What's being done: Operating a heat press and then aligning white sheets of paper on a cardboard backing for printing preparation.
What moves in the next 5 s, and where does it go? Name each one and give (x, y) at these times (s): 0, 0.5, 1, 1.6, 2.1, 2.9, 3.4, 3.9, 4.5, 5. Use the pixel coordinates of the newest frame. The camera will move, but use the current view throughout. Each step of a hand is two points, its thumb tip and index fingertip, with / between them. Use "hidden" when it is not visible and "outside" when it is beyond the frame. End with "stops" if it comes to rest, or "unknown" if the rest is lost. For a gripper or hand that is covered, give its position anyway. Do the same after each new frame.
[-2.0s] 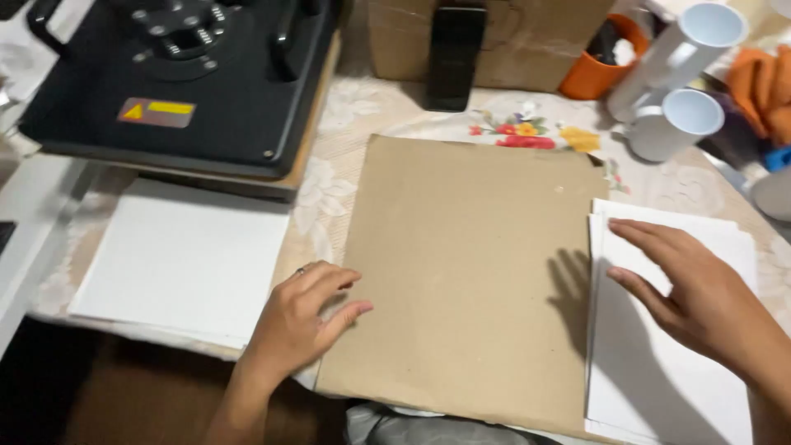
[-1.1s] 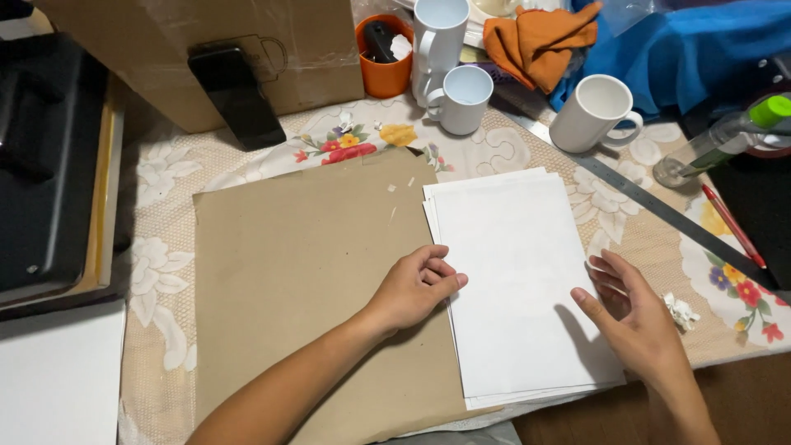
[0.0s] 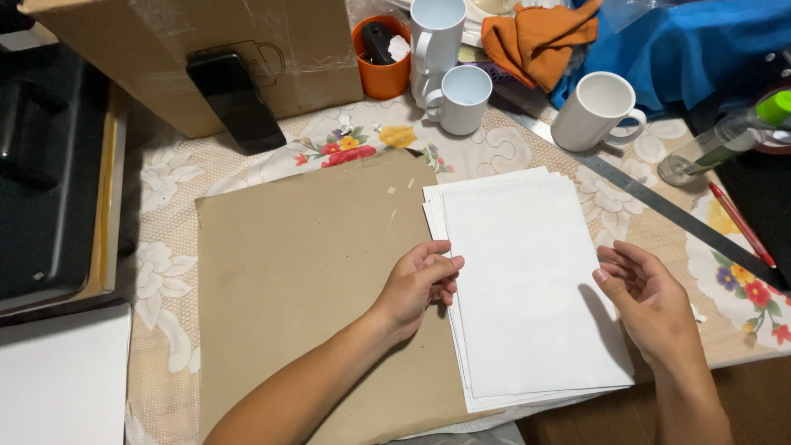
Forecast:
white paper sheet with tape tabs: (530, 288) (526, 297) (526, 288) (534, 291) (534, 298) (346, 286) (347, 297) (343, 311) stops
left hand: (460, 261)/(453, 248) (452, 252)/(441, 245) (458, 259)/(442, 238) (458, 258)/(446, 249) (464, 260)/(446, 232) (252, 237)/(224, 216) (266, 244)/(260, 226) (268, 244)/(268, 233) (275, 245)/(281, 237) (269, 235)/(272, 241)
right hand: (601, 275)/(614, 245) (604, 285)/(604, 242) (583, 262)/(595, 233) (573, 263)/(589, 221) (576, 261)/(595, 223) (418, 257)/(421, 196) (354, 224)/(343, 182) (299, 277)/(294, 256) (297, 283)/(292, 262) (302, 283)/(292, 262)

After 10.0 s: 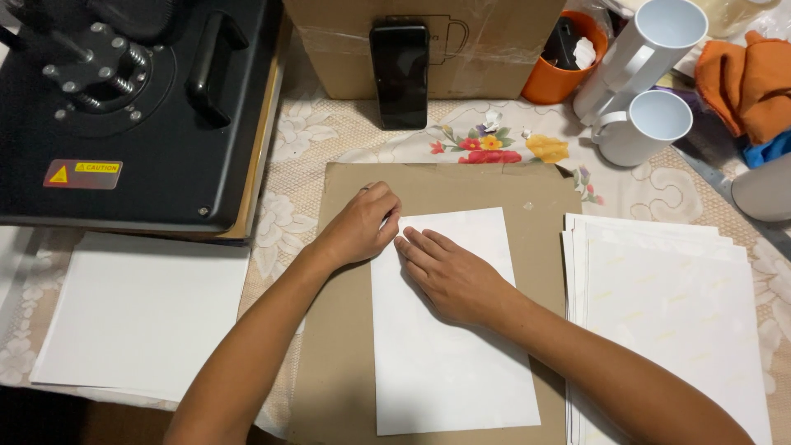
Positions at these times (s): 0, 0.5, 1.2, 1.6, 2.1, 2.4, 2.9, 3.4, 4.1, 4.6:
left hand: (400, 212)/(395, 219) (398, 207)/(395, 215) (392, 206)/(392, 212) (391, 201)/(388, 209) (441, 217)/(443, 216) (451, 217)/(445, 222) (449, 216)/(441, 226) (452, 211)/(443, 225) (455, 216)/(451, 227) (458, 209)/(454, 221)
right hand: (423, 278)/(406, 259) (423, 279)/(406, 260) (424, 279)/(407, 260) (424, 279)/(406, 260) (433, 284)/(407, 261) (435, 285)/(412, 256) stops

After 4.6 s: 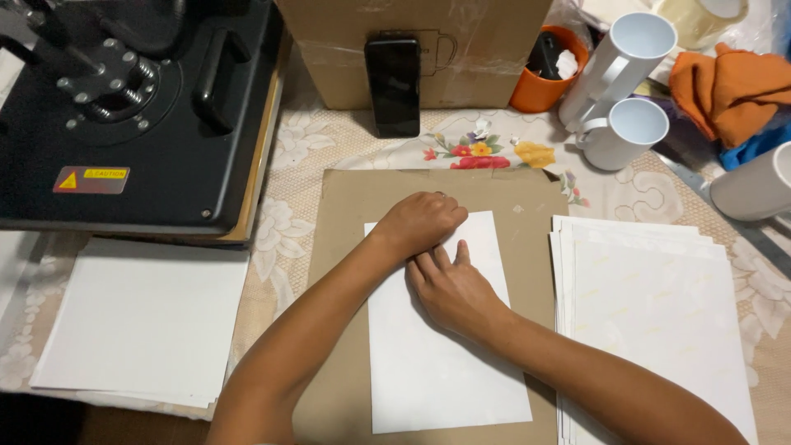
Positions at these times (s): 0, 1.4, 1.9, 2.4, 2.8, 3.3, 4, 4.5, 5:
left hand: (449, 213)/(446, 224) (450, 218)/(454, 220) (448, 216)/(460, 215) (449, 218)/(456, 214) (451, 218)/(459, 217) (448, 217)/(447, 221) (443, 214)/(453, 214) (445, 224)/(464, 216) (451, 219)/(476, 201)

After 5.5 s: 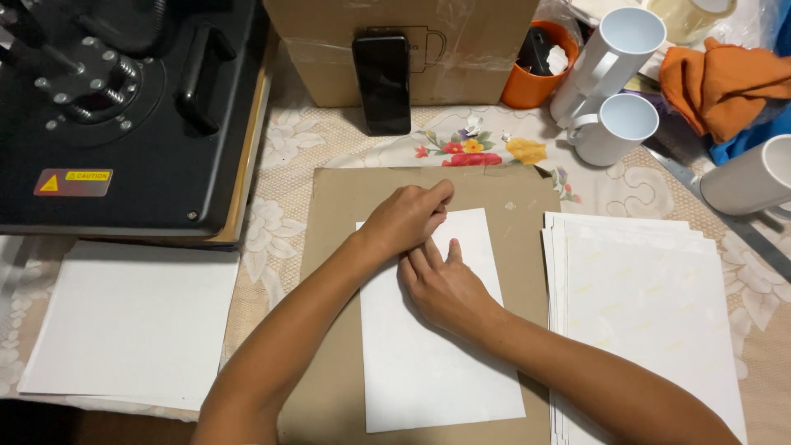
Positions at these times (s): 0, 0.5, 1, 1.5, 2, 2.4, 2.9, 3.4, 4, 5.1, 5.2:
left hand: (437, 216)/(445, 202) (442, 215)/(460, 202) (438, 215)/(454, 200) (442, 210)/(449, 200) (440, 223)/(450, 205) (439, 218)/(451, 206) (434, 218)/(449, 203) (430, 216)/(452, 198) (427, 212)/(450, 192) (436, 187)/(446, 179) (435, 180)/(448, 166)
right hand: (423, 278)/(406, 253) (424, 278)/(409, 259) (424, 278)/(407, 253) (424, 279)/(405, 253) (424, 279)/(405, 251) (424, 277)/(405, 252) (424, 277)/(404, 250) (425, 277)/(403, 249) (424, 280)/(405, 252) (470, 214)/(476, 174) (471, 213)/(476, 174)

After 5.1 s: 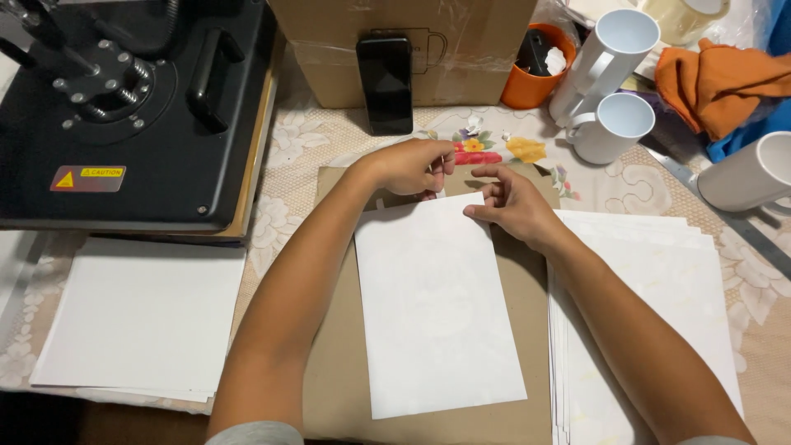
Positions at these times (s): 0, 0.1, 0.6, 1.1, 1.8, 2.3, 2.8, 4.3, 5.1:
white paper sheet with tape tabs: (433, 300) (432, 297) (430, 293) (414, 214) (457, 293) (457, 306) stops
left hand: (437, 185)/(447, 178) (436, 179)/(448, 165) (411, 213)/(422, 176) (316, 212)/(299, 189) (386, 327)/(389, 287) (370, 269)/(369, 266) (408, 216)/(412, 208) (412, 210)/(417, 217) (411, 216)/(425, 210)
right hand: (470, 212)/(476, 173) (471, 211)/(476, 173) (472, 194)/(473, 161) (572, 228)/(515, 203) (476, 220)/(458, 193) (435, 271)/(422, 245) (425, 282)/(421, 250) stops

